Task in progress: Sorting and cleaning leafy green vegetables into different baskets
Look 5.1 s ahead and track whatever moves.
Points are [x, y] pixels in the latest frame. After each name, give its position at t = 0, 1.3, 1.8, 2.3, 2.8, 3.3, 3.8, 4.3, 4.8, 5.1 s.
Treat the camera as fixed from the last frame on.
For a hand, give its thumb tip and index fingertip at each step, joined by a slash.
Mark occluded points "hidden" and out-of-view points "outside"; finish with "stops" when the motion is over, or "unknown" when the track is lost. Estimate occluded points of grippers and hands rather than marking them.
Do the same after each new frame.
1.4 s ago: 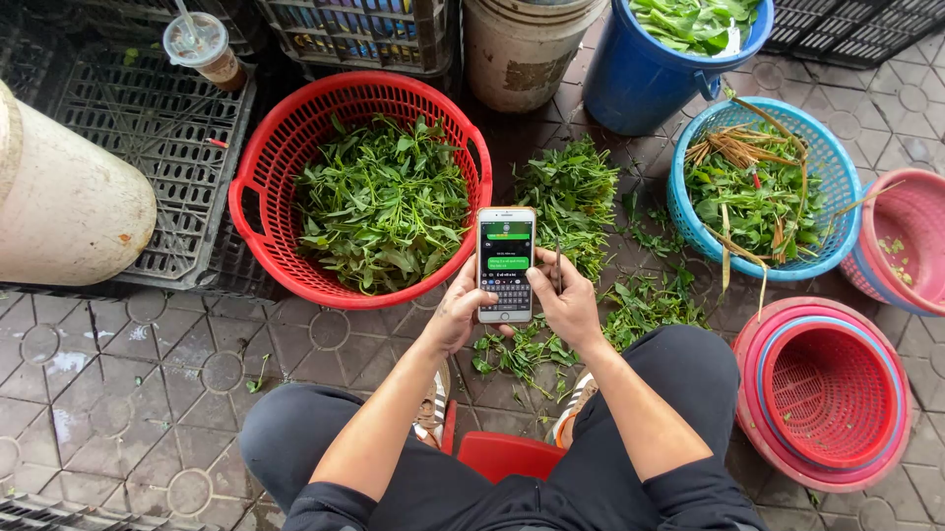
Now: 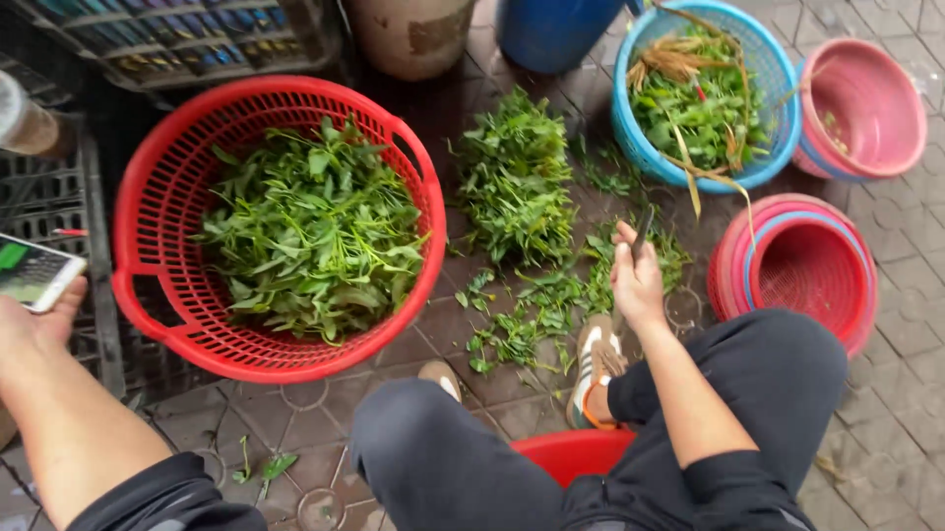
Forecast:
white smartphone: [29, 273] [2, 278] stops
small dark-handled knife: [639, 243] [554, 282] [537, 270] [577, 314] [539, 359] [546, 342] [550, 310] [566, 305] [550, 322] [552, 322]
leafy green sprig: hidden hidden [529, 258] [534, 298] [501, 294] [418, 318] hidden hidden hidden hidden
leafy green sprig: hidden hidden hidden hidden hidden hidden [538, 262] [506, 284] [493, 301] [506, 312]
left hand: [11, 278]/[32, 250] [745, 509]/[755, 525] [465, 328]/[475, 305] [519, 302]/[529, 286] [493, 299]/[485, 306] [409, 291]/[390, 296] [455, 355]/[446, 297] [501, 323]/[491, 277] [470, 341]/[461, 299] [495, 320]/[488, 301]
right hand: [624, 245]/[620, 224] [547, 281]/[547, 274] [532, 271]/[540, 271] [543, 311]/[544, 300] [529, 308]/[515, 293] [571, 292]/[556, 301] [543, 270]/[547, 265] [534, 296]/[536, 291] stops

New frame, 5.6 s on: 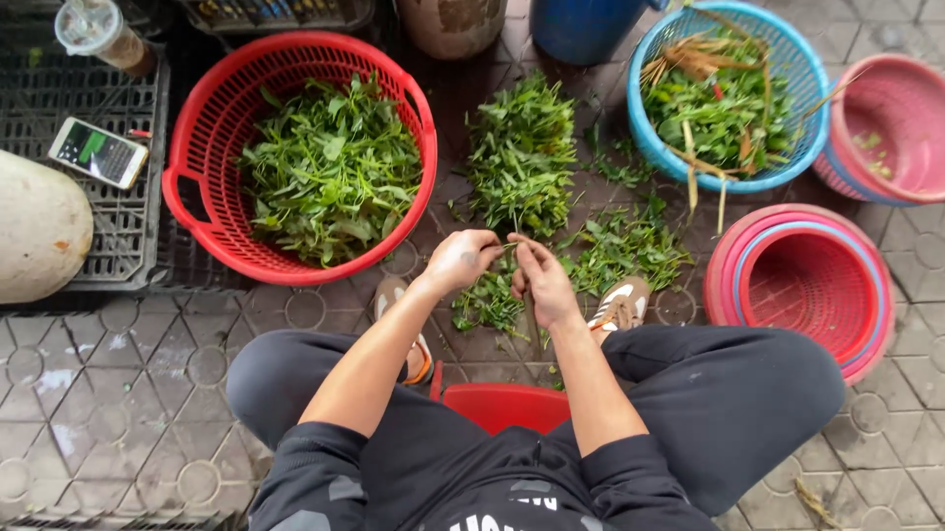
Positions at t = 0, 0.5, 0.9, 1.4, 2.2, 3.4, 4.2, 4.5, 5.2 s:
small dark-handled knife: [529, 302] [517, 296] [511, 293] [504, 286] [561, 275] [572, 283] [557, 297] [550, 308] [550, 302]
leafy green sprig: hidden hidden [462, 266] [479, 238] [491, 228] hidden hidden hidden hidden
leafy green sprig: hidden hidden hidden hidden hidden [533, 255] [513, 251] [522, 246] hidden
left hand: [501, 251]/[499, 254] [322, 163]/[276, 124] [371, 213]/[357, 172] [471, 216]/[458, 211] [465, 230]/[464, 227] [522, 258]/[517, 248] [510, 253]/[507, 250] [515, 252]/[514, 247] [348, 162]/[321, 128]
right hand: [524, 242]/[513, 234] [513, 267]/[519, 262] [476, 274]/[477, 267] [481, 256]/[487, 253] [594, 206]/[588, 201] [541, 261]/[544, 253] [594, 243]/[582, 261] [542, 243]/[540, 237] [565, 257]/[565, 255]

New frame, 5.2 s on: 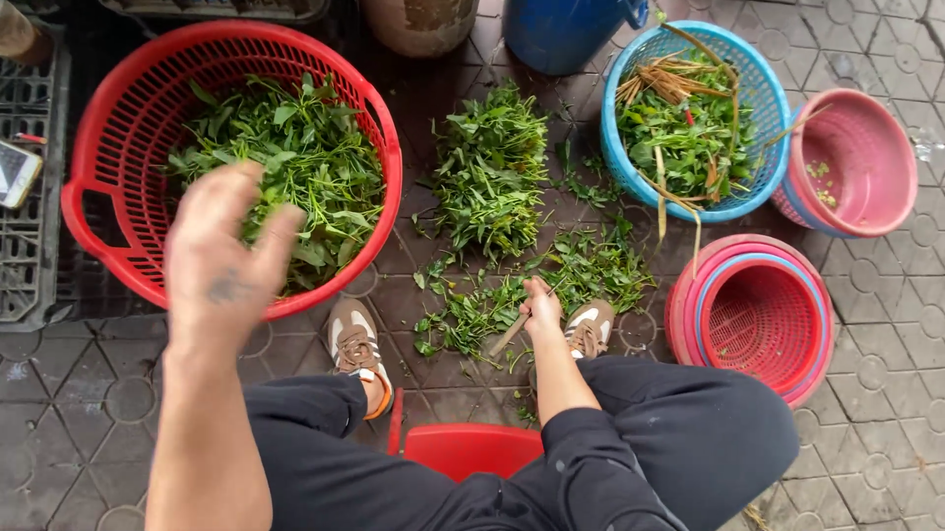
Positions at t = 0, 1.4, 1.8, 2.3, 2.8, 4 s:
small dark-handled knife: [515, 327] [511, 323] [508, 350] [489, 362] [504, 358] [501, 293]
leafy green sprig: hidden [441, 284] [475, 271] [472, 286] [462, 279] hidden
left hand: [294, 215]/[259, 173] [406, 278]/[401, 272] [446, 289]/[436, 281] [446, 306]/[438, 305] [450, 298]/[451, 303] [391, 359]/[385, 296]
right hand: [532, 281]/[531, 277] [505, 274]/[506, 275] [542, 280]/[512, 277] [485, 283]/[482, 282] [522, 287]/[502, 279] [519, 243]/[521, 245]

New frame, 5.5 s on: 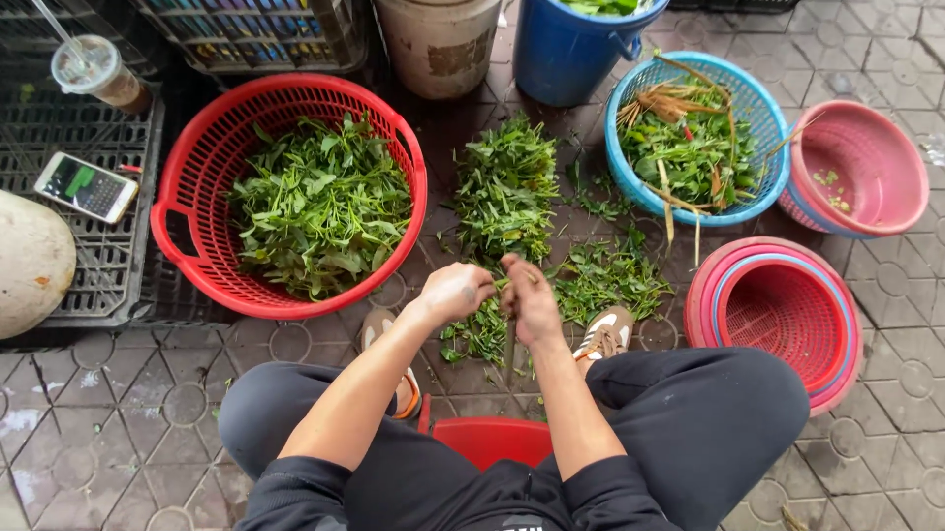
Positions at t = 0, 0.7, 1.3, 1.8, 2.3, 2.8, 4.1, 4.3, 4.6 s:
small dark-handled knife: [511, 330] [518, 293] [531, 307] [502, 329] [503, 299] [503, 280] [527, 307] [518, 345] [532, 308]
leafy green sprig: hidden [510, 278] [501, 264] [483, 259] hidden hidden hidden hidden hidden
leafy green sprig: hidden hidden hidden hidden hidden [489, 270] [455, 249] hidden hidden
left hand: [490, 290]/[484, 294] [421, 328]/[422, 270] [492, 266]/[489, 255] [477, 264]/[468, 270] [354, 238]/[319, 198] [430, 297]/[419, 247] [426, 270]/[419, 272] [311, 214]/[267, 182] [374, 289]/[370, 241]
right hand: [524, 261]/[511, 254] [506, 293]/[514, 288] [491, 276]/[494, 266] [499, 264]/[495, 250] [509, 290]/[513, 287] [496, 290]/[501, 288] [591, 271]/[563, 280] [548, 301]/[540, 309] [549, 267]/[549, 265]

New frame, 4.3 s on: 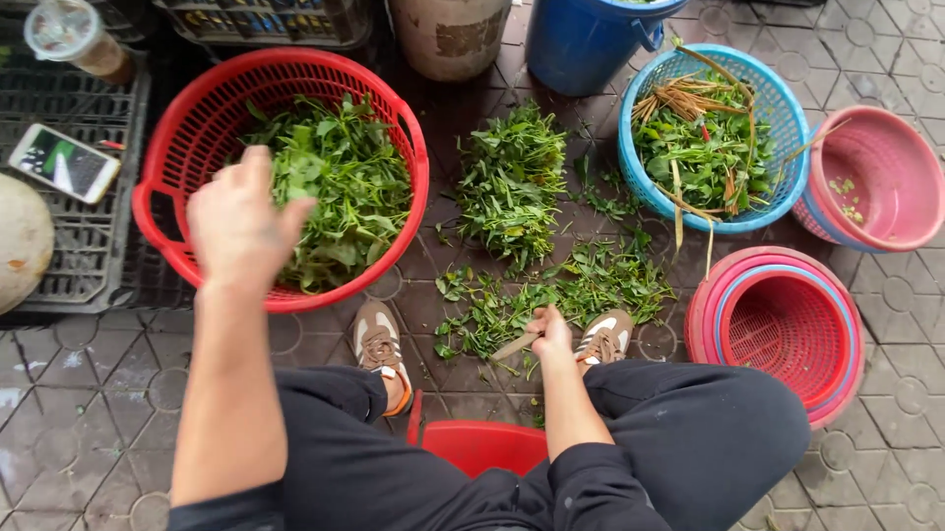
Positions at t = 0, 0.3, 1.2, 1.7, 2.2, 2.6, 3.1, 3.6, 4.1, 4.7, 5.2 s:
small dark-handled knife: [521, 342] [537, 306] [529, 309] [537, 315] [546, 307] [537, 330] [510, 343] [534, 341] [526, 331] [546, 326] [529, 314]
leafy green sprig: hidden hidden [508, 243] [490, 259] [502, 254] [499, 273] [491, 276] [490, 281] [490, 289] [395, 191] hidden
left hand: [316, 208]/[270, 172] [381, 293]/[378, 239] [460, 307]/[458, 262] [462, 290]/[450, 262] [481, 262]/[473, 245] [483, 280]/[480, 267] [482, 289]/[481, 277] [493, 303]/[490, 285] [488, 307]/[488, 279] [390, 209]/[382, 206] [387, 242]/[376, 202]
right hand: [554, 299]/[545, 307] [558, 265]/[558, 262] [527, 263]/[527, 262] [529, 268]/[531, 267] [528, 262]/[529, 257] [545, 264]/[525, 261] [503, 282]/[498, 264] [542, 269]/[534, 267] [568, 263]/[553, 274] [572, 278]/[571, 279] [548, 268]/[550, 260]

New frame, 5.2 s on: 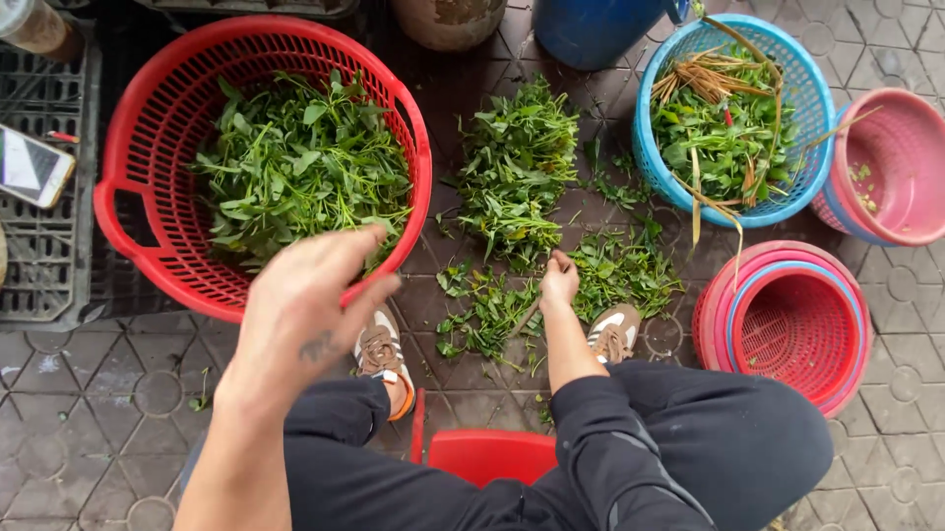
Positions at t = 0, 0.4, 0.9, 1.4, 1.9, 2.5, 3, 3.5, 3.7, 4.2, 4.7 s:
small dark-handled knife: [532, 310] [551, 235] [571, 289] [542, 334] [535, 339] [517, 355] [539, 341] [496, 309] [534, 300] [570, 321] [565, 331]
leafy green sprig: hidden [523, 231] [512, 260] [503, 277] [501, 265] [484, 292] hidden hidden hidden hidden hidden
leafy green sprig: hidden hidden hidden hidden hidden hidden hidden [486, 269] [498, 250] [505, 264] [488, 242]
left hand: [390, 278]/[375, 229] [431, 294]/[425, 247] [469, 275]/[463, 269] [472, 270]/[464, 262] [473, 289]/[468, 279] [477, 303]/[477, 276] [389, 238]/[378, 197] [406, 280]/[400, 230] [422, 252]/[423, 218] [484, 269]/[485, 246] [466, 254]/[461, 250]
right hand: [551, 262]/[554, 253] [539, 240]/[540, 241] [543, 273]/[542, 265] [524, 276]/[536, 268] [552, 270]/[538, 269] [497, 297]/[490, 273] [572, 287]/[564, 294] [491, 313]/[493, 303] [517, 295]/[518, 289] [539, 313]/[544, 310] [589, 287]/[545, 281]

